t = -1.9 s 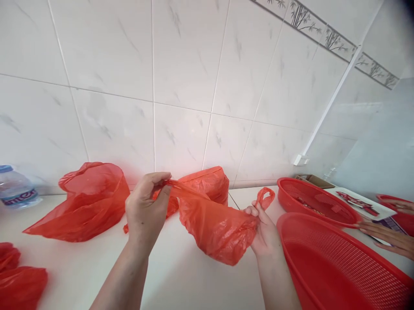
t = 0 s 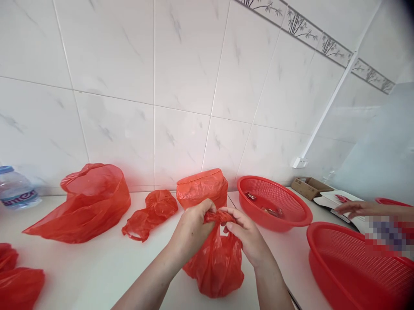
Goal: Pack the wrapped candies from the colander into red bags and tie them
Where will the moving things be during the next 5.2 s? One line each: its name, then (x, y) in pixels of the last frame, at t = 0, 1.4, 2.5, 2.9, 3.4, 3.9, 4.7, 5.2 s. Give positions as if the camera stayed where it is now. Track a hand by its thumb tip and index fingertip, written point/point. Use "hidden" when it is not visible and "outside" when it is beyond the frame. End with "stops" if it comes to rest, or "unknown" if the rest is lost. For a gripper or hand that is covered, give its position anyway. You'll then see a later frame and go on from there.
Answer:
red plastic bag: (215, 258) (48, 271) hidden hidden hidden hidden hidden hidden
red plastic bag: (150, 215) (150, 215) (180, 230) (186, 227) (190, 235) (187, 269) (190, 296) (210, 287)
left hand: (209, 223)/(217, 221) (39, 266)/(57, 262) unknown
right hand: (227, 222)/(219, 210) (231, 228)/(231, 225) (186, 256)/(189, 230) (223, 230)/(225, 232) unknown

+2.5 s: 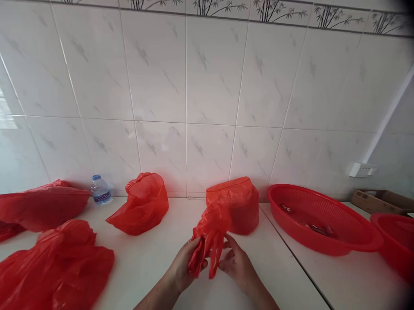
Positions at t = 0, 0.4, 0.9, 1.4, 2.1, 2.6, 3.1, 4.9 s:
red plastic bag: (211, 234) (217, 232) (220, 241) (219, 274) (223, 300) (243, 299) (242, 305) (233, 305)
red plastic colander: (320, 220) (320, 220) (320, 220) (320, 220) (320, 220) (320, 220) (306, 223) (354, 296)
right hand: (217, 262)/(219, 237) (255, 242)/(257, 245) unknown

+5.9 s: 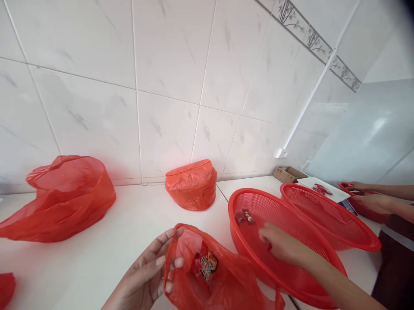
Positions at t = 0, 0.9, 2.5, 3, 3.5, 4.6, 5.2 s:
red plastic bag: (210, 276) (204, 262) (206, 284) (170, 286) (163, 283) (178, 288) (187, 288)
left hand: (168, 254)/(175, 230) (173, 248)/(178, 226) (140, 201)/(155, 180) (152, 206)/(158, 210) (154, 206)/(153, 212) (186, 238)/(184, 242) (168, 280)/(174, 282)
right hand: (272, 244)/(267, 244) (241, 218)/(242, 221) (306, 260)/(292, 247) (261, 231)/(251, 224) (210, 234)/(218, 203) (205, 238)/(192, 242) (206, 236)/(199, 227)

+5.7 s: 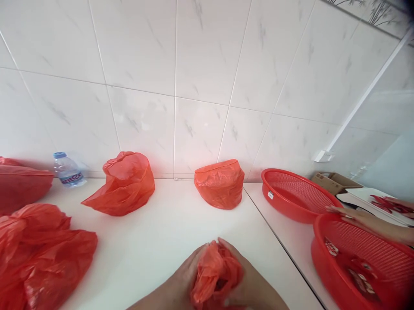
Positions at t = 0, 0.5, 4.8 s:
red plastic bag: (124, 185) (124, 185) (220, 231)
right hand: (222, 301)/(217, 243) (231, 269)/(221, 247) (237, 234)/(241, 244)

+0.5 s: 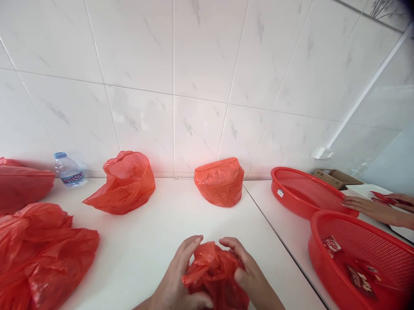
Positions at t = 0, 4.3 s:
red plastic bag: (124, 184) (219, 227)
left hand: outside/(198, 242) (140, 197)/(141, 200)
right hand: (229, 265)/(220, 243) (237, 230)/(240, 240)

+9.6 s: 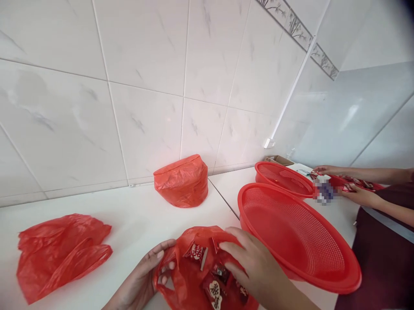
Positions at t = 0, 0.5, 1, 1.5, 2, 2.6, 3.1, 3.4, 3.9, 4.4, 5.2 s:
red plastic bag: (201, 269) (212, 277) (192, 260) (176, 248) (184, 237) (186, 238) (189, 239) (189, 243) (191, 249) (15, 229) outside
crumpled red plastic bag: (61, 254) (61, 254) (61, 254) (61, 254) (61, 254) (61, 254) (61, 254) (61, 254) (61, 254) (61, 254) (143, 223)
left hand: (164, 250)/(173, 243) (174, 287)/(169, 243) (132, 200)/(127, 185) (150, 195)/(149, 192) (181, 206)/(182, 190) (174, 198)/(177, 203) (170, 207)/(175, 215) (164, 268)/(159, 286) (180, 264)/(194, 231) outside (146, 248)/(145, 248)
right hand: (229, 259)/(221, 247) (252, 285)/(263, 262) (256, 197)/(254, 196) (219, 181)/(206, 188) (185, 187)/(188, 201) (191, 204)/(182, 204) (193, 203)/(184, 194) (196, 202)/(193, 199) (198, 202)/(197, 205) (197, 204)/(196, 205) (193, 208)/(192, 210)

